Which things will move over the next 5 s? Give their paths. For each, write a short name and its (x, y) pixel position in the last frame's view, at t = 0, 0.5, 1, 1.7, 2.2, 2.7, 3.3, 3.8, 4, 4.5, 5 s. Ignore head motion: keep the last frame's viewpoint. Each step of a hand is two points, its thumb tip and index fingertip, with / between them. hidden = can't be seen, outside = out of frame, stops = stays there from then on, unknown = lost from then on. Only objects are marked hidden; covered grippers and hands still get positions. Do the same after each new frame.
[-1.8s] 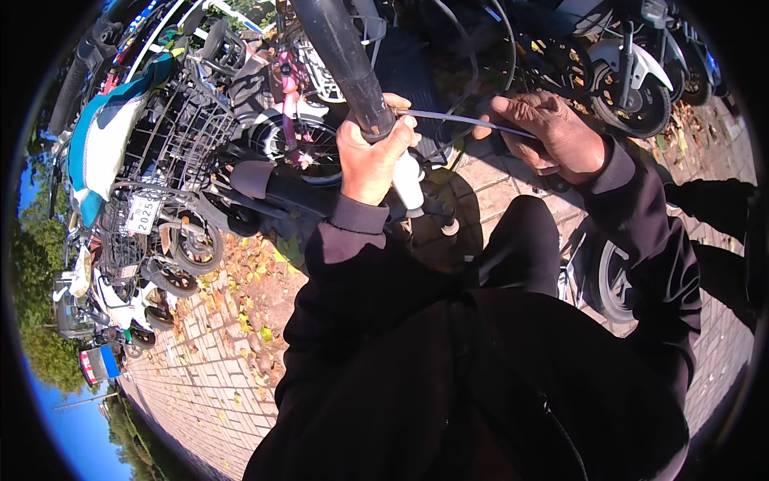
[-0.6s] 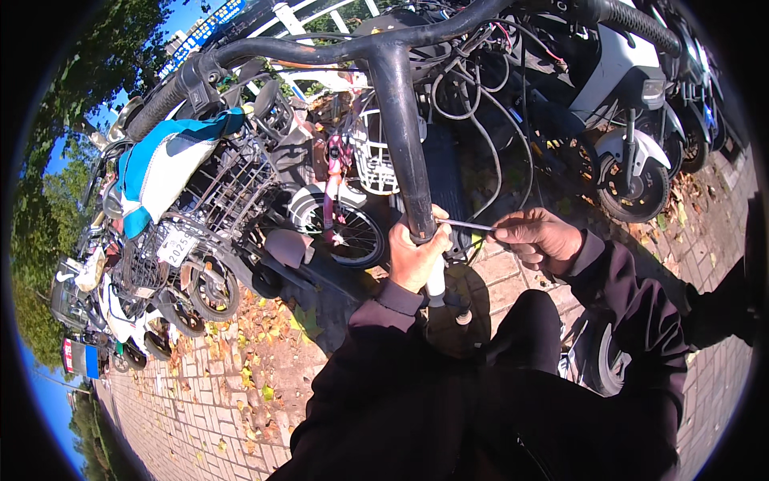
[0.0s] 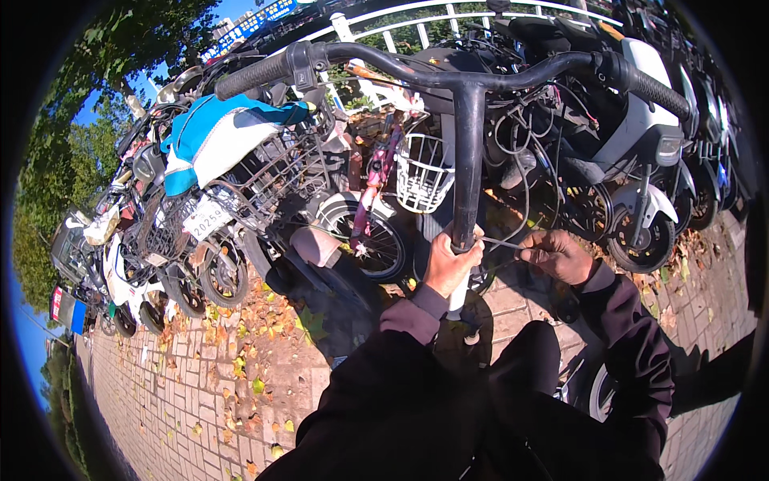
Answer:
silver hex key: (507, 244) (682, 97) hidden hidden hidden hidden (365, 30) (377, 34) hidden hidden hidden
black handlebar with stem: (469, 120) (465, 118) (475, 139) (473, 124) (445, 121) (468, 129) (489, 131) (484, 139) (484, 136) (482, 124) (489, 120)
right hand: (524, 253)/(525, 259) (680, 131)/(682, 124) (673, 77)/(664, 86) (589, 40)/(586, 54) (477, 24)/(475, 34) (428, 31)/(419, 38) (421, 50)/(415, 57) (405, 65)/(402, 71) (416, 67)/(411, 72) (453, 129)/(443, 113) (462, 114)/(458, 118)

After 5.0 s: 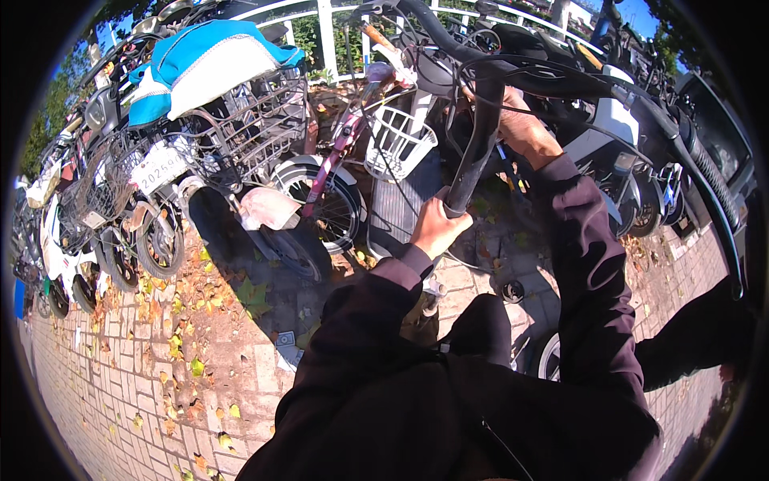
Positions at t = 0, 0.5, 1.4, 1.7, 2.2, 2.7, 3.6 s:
silver hex key: hidden hidden hidden hidden hidden (530, 234) (485, 222)
black handlebar with stem: (489, 102) (496, 110) (491, 110) (489, 113) (488, 118) (466, 113) (440, 88)
right hand: (471, 90)/(462, 94) (744, 243)/(738, 227) (671, 145)/(660, 139) (635, 120)/(631, 119) (628, 123)/(626, 125) (533, 247)/(531, 249) (499, 238)/(490, 228)

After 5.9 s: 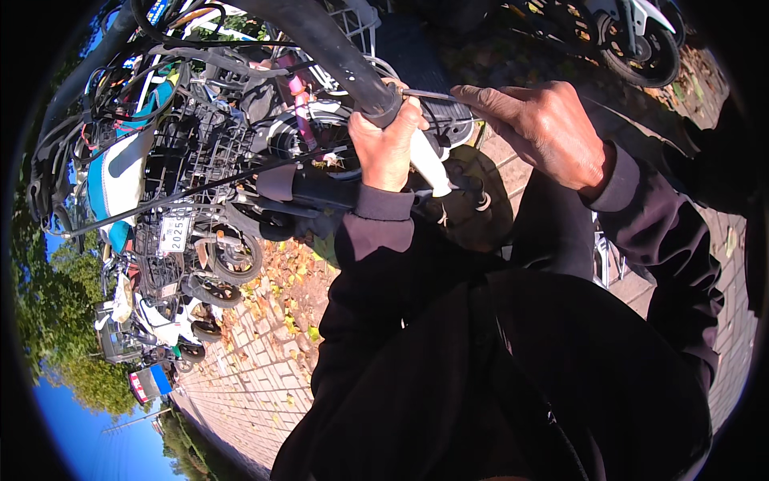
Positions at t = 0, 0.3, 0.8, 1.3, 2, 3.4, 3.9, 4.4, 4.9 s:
silver hex key: (442, 96) (439, 95) (447, 101) (440, 82) (435, 76) (439, 82) (427, 96) (422, 112) (449, 83)
black handlebar with stem: (294, 18) (296, 19) (287, 11) (294, 18) (279, 12) (239, 11) (231, 9) (228, 9) (252, 12)
left hand: (418, 103)/(404, 89) (420, 102)/(403, 87) (418, 100)/(404, 77) (385, 85)/(410, 77) (388, 87)/(400, 87) (358, 100)/(399, 88) (366, 98)/(398, 85) (358, 100)/(396, 85) (368, 97)/(397, 86)
right hand: (501, 125)/(466, 90) (490, 109)/(465, 91) (478, 105)/(453, 104) (471, 85)/(453, 81) (469, 74)/(451, 72) (465, 95)/(454, 89) (449, 103)/(437, 102) (434, 115)/(424, 109) (462, 100)/(451, 121)

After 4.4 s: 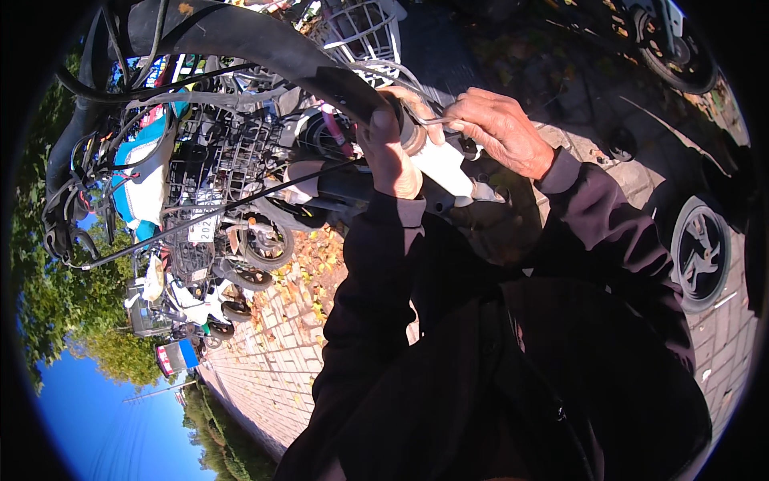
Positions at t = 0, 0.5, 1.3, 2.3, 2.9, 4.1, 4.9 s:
silver hex key: (440, 120) (466, 92) (526, 105) (474, 171) (495, 116) (473, 104) (470, 111)
black handlebar with stem: (216, 30) (242, 28) (267, 36) (274, 39) (292, 50) (298, 53) (333, 47)
left hand: (363, 116)/(410, 93) (373, 112)/(411, 93) (383, 111)/(417, 105) (378, 109)/(414, 102) (376, 115)/(415, 99) (375, 116)/(415, 99) (406, 110)/(430, 100)
right hand: (452, 124)/(443, 116) (479, 112)/(470, 133) (522, 85)/(518, 88) (518, 176)/(497, 174) (527, 139)/(513, 124) (522, 108)/(500, 96) (503, 112)/(503, 129)

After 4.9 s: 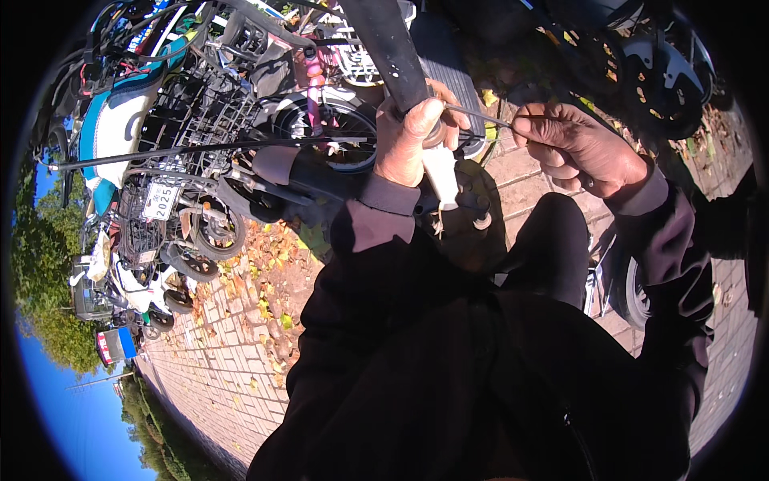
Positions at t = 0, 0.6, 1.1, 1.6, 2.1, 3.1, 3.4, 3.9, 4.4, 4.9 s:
silver hex key: (487, 118) (497, 115) (505, 116) (500, 117) (507, 115) (510, 116) (510, 112) (497, 117) (482, 115) (477, 112)
black handlebar with stem: (375, 24) outside outside outside outside outside outside outside outside (374, 12)
left hand: (433, 102)/(450, 100) (457, 99)/(461, 101) (455, 96)/(464, 99) (461, 97)/(463, 99) (464, 100)/(467, 100) (469, 104)/(470, 96) (467, 100)/(465, 99) (460, 98)/(461, 100) (442, 99)/(453, 101) (366, 96)/(447, 100)
right hand: (519, 125)/(513, 140) (559, 157)/(522, 113) (550, 118)/(546, 133) (541, 137)/(521, 114) (535, 120)/(533, 133) (526, 145)/(522, 142) (551, 131)/(532, 107) (530, 121)/(516, 131) (533, 145)/(506, 114) (511, 122)/(502, 130)

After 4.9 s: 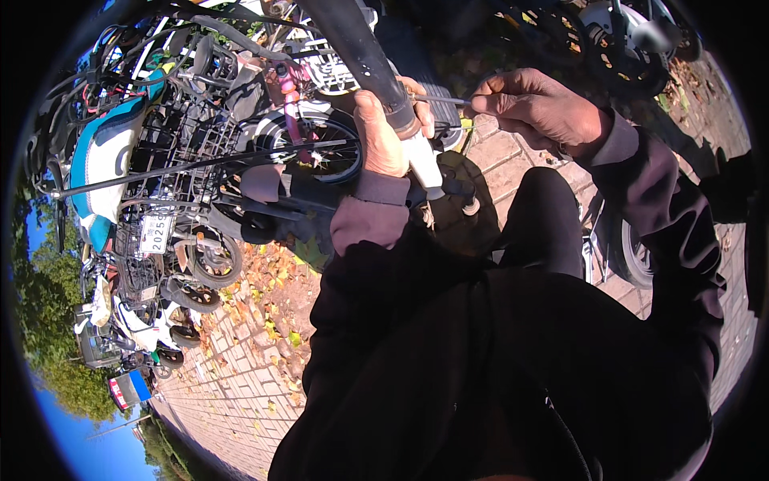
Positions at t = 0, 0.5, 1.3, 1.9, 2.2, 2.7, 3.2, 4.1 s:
black handlebar with stem: (339, 22) outside (252, 18) (237, 24) (231, 11) (225, 18) (243, 12) outside
left hand: (342, 100)/(418, 94) (335, 96)/(404, 93) (328, 103)/(368, 97) (316, 102)/(317, 84) (317, 108)/(364, 77) (350, 113)/(317, 85) (314, 108)/(385, 90) (336, 108)/(400, 96)
right hand: (479, 103)/(473, 112) (482, 110)/(474, 88) (474, 121)/(472, 121) (480, 150)/(494, 137) (494, 154)/(487, 125) (478, 110)/(468, 110) (482, 155)/(482, 125) (508, 147)/(475, 106)

